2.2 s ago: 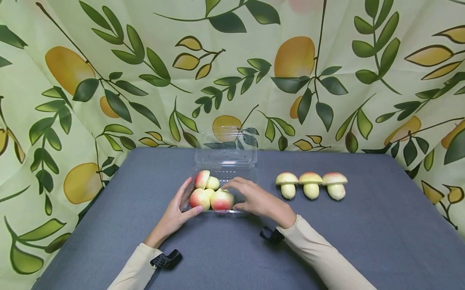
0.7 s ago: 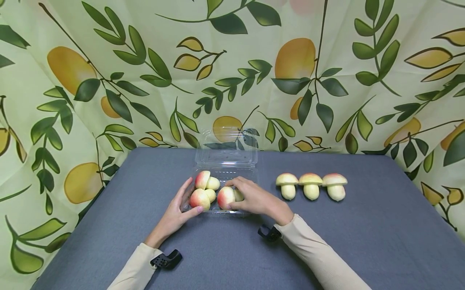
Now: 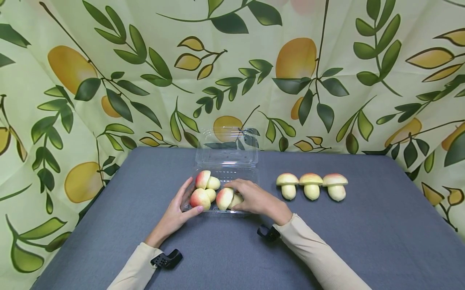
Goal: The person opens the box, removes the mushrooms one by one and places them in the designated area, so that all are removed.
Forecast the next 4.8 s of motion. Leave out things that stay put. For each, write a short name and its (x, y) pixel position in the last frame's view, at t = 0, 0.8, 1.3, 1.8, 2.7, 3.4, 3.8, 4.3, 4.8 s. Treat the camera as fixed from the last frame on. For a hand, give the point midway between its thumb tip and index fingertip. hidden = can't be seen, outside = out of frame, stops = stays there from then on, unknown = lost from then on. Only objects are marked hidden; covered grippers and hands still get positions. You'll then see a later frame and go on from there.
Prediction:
toy mushroom with red-tinged cap: (229, 199) (229, 195) (231, 190) (235, 187) (254, 185) (269, 184) (278, 183) (289, 180) (296, 178)
right hand: (230, 200) (230, 198) (231, 191) (236, 188) (256, 186) (273, 186) (281, 184) (293, 182) (300, 178)

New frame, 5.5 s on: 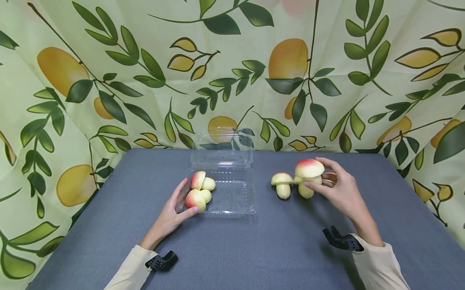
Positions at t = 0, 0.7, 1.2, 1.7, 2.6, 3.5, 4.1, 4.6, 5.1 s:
toy mushroom with red-tinged cap: (310, 172) (331, 169) (343, 170) (354, 172) (357, 179) (353, 183) stops
right hand: (314, 171) (337, 169) (349, 169) (359, 169) (366, 177) (361, 182) (362, 181) (363, 180) (368, 178)

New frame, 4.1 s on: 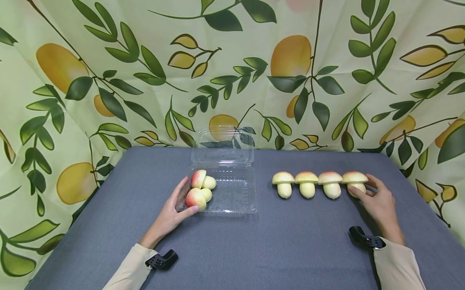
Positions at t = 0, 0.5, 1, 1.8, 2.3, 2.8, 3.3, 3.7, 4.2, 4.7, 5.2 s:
right hand: (365, 181) (365, 180) (371, 178) (368, 171) (357, 169) (345, 167) (333, 170) (316, 173) (289, 179) (260, 183) (239, 189)

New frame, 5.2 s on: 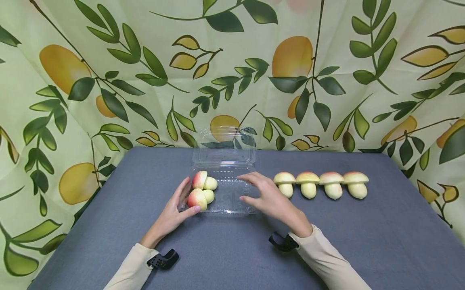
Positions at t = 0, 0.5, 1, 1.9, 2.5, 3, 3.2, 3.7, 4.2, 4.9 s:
toy mushroom with red-tinged cap: (201, 199) (201, 199) (201, 199) (201, 199) (203, 200) (211, 200) (214, 199) (215, 199) (217, 198) (223, 190)
right hand: (240, 189) (227, 194) (217, 196) (204, 200) (206, 200) (215, 200) (218, 200) (215, 200) (218, 199) (224, 190)

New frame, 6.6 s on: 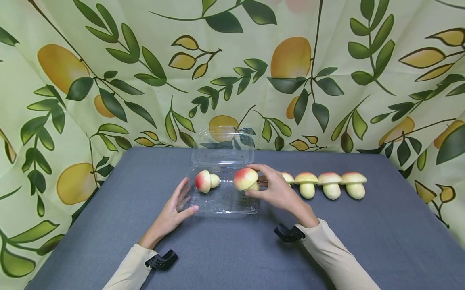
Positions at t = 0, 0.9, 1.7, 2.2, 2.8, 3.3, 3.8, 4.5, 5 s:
toy mushroom with red-tinged cap: (247, 180) (272, 178) (293, 177) (305, 177) (326, 176) (346, 178) (364, 177) (378, 175) (382, 176)
right hand: (249, 181) (274, 179) (296, 178) (308, 177) (330, 176) (351, 177) (369, 176) (385, 172) (390, 174)

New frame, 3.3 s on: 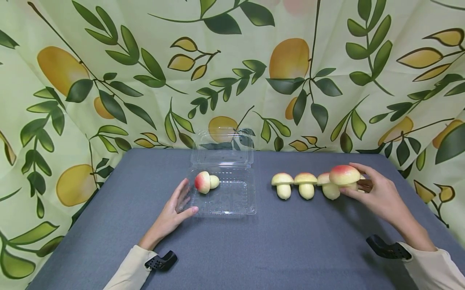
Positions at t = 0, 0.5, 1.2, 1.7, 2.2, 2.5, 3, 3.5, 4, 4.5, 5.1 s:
toy mushroom with red-tinged cap: (345, 178) (363, 177) (377, 175) (381, 176) (381, 177) (380, 179) (377, 182) stops
right hand: (350, 177) (368, 176) (384, 172) (389, 174) (389, 175) (390, 178) stops

